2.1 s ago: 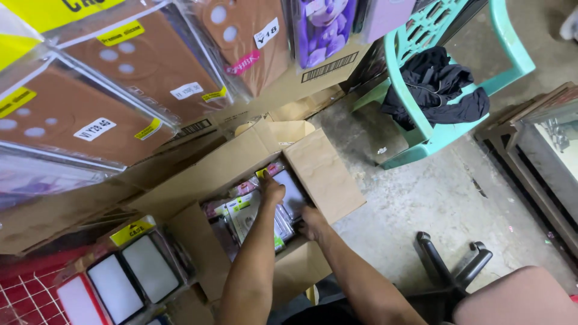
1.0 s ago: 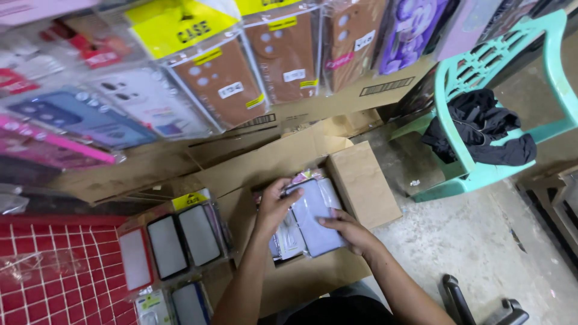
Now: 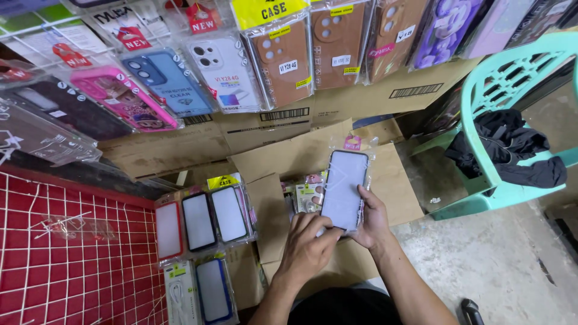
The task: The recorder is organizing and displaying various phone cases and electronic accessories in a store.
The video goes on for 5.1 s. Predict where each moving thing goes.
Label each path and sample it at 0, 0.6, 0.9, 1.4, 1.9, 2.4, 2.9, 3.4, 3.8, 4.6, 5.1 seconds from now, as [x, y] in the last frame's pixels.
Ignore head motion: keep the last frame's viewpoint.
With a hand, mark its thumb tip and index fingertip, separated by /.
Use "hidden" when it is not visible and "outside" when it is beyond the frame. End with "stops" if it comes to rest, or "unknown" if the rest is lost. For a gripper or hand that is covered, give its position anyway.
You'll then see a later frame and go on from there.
black-rimmed phone case with clear pink-tagged sleeve: [344, 190] [342, 186] [340, 188] [335, 215] [319, 248] [330, 190] [335, 191] [310, 207] [263, 229] [158, 232] [161, 232]
left hand: [336, 238]/[338, 230] [328, 240]/[329, 229] [317, 223]/[319, 220] [313, 243]/[312, 247] [295, 258]/[296, 254] [315, 209]/[316, 206] [321, 211]/[309, 203] [293, 239]/[289, 235] [252, 265]/[250, 262] [145, 265]/[146, 264] [152, 260]/[149, 264]
right hand: [359, 184]/[329, 182] [370, 177]/[331, 168] [368, 185]/[328, 173] [377, 173]/[357, 152] [370, 169]/[354, 158] [349, 196]/[344, 174] [343, 198]/[339, 178] [319, 200]/[320, 175] [266, 207]/[261, 193] [152, 205]/[154, 198] [155, 211]/[151, 192]

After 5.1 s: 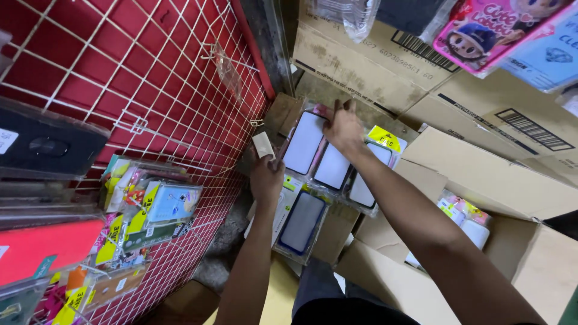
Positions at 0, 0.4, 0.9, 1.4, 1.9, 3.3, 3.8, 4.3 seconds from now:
white translucent phone case with clear red-tagged sleeve: [474, 235] [474, 235] [474, 235] [442, 251] [459, 254] [563, 296] [551, 288] [562, 297]
left hand: [283, 161]/[276, 160] [305, 166]/[302, 162] [450, 255]/[455, 246] [432, 271]/[434, 261] [438, 272]/[440, 264] outside outside [514, 317]/[506, 312]
right hand: [326, 126]/[335, 105] [359, 156]/[364, 146] [471, 260]/[475, 253] [427, 269]/[434, 268] [456, 270]/[464, 278] outside/[541, 270] outside/[563, 268] outside/[575, 275]

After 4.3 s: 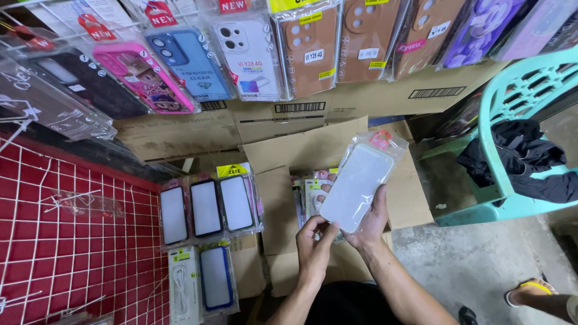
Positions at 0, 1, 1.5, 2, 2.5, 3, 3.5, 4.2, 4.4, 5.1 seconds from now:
white translucent phone case with clear red-tagged sleeve: [357, 187] [334, 201] [336, 201] [333, 201] [334, 210] [335, 211] [336, 210] [355, 206] [358, 206] [361, 210]
left hand: [337, 224]/[336, 224] [313, 228]/[307, 217] [314, 229]/[309, 220] [308, 225]/[303, 214] [303, 223]/[301, 214] [305, 223]/[302, 218] [309, 237]/[305, 220] [327, 234]/[323, 231] [327, 230]/[327, 223] [334, 227]/[335, 223]
right hand: [389, 186]/[342, 170] [365, 191]/[356, 210] [364, 190]/[360, 210] [366, 195]/[350, 205] [376, 187]/[368, 183] [376, 185]/[372, 180] [378, 188]/[367, 180] [396, 206]/[350, 181] [393, 212]/[352, 182] [390, 215]/[351, 186]

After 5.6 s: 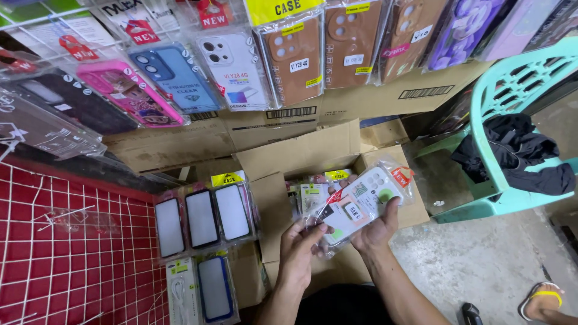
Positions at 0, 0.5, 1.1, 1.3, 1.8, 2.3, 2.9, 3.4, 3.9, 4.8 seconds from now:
white translucent phone case with clear red-tagged sleeve: [358, 205] [359, 207] [348, 211] [350, 208] [349, 209] [335, 210] [331, 216] [325, 218] [321, 215] [300, 209]
left hand: [323, 227]/[322, 221] [317, 227]/[319, 220] [317, 238]/[325, 231] [322, 240]/[318, 225] [320, 231]/[315, 218] [307, 229]/[295, 217] [303, 228]/[299, 214] [293, 222]/[293, 213] [292, 226]/[290, 216] [276, 228]/[271, 214]
right hand: [404, 201]/[353, 178] [417, 201]/[365, 172] [406, 190]/[357, 170] [413, 190]/[373, 163] [410, 197]/[382, 164] [380, 186]/[358, 177] [371, 194]/[362, 202] [365, 202]/[365, 217] [364, 197]/[350, 185] [369, 177]/[344, 168]

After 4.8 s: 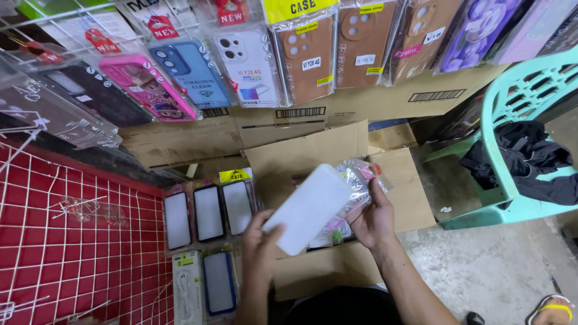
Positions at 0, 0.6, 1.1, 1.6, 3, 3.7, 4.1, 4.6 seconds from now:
white translucent phone case with clear red-tagged sleeve: [306, 209] [335, 205] [300, 227] [205, 227] [177, 221] stops
left hand: [283, 226]/[278, 212] [313, 219]/[302, 201] [280, 252]/[279, 246] [190, 258]/[189, 254] [222, 220]/[218, 214] [335, 234]/[338, 227] [334, 238]/[339, 228] [338, 225]/[339, 213]
right hand: [377, 179]/[352, 170] [363, 190]/[349, 181] [306, 204]/[301, 197] [208, 201]/[211, 196] [279, 196]/[279, 191] [350, 221]/[359, 217] [344, 216]/[363, 208] [353, 209]/[360, 206]

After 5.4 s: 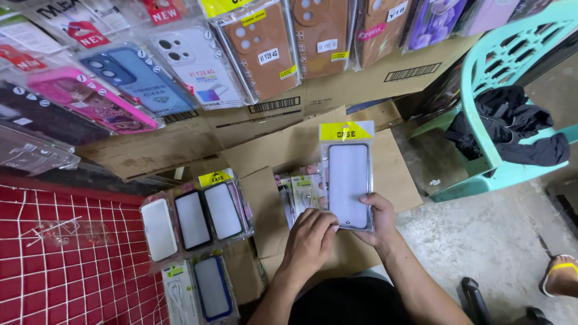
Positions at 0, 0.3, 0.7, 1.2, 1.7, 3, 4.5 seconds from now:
dark-rimmed phone case with yellow CASE header sleeve: [349, 184] [348, 186] [353, 185] [357, 186] [357, 190] [315, 192] [221, 232]
left hand: [333, 226]/[332, 220] [345, 235]/[349, 221] [349, 250]/[351, 238] [331, 229]/[325, 221] [327, 222]/[326, 215] [295, 218]/[294, 209] [231, 263]/[229, 258]
right hand: [365, 198]/[336, 183] [368, 195]/[332, 176] [377, 171]/[341, 161] [384, 182]/[344, 160] [384, 190]/[347, 162] [358, 195]/[332, 180] [243, 207]/[237, 193]

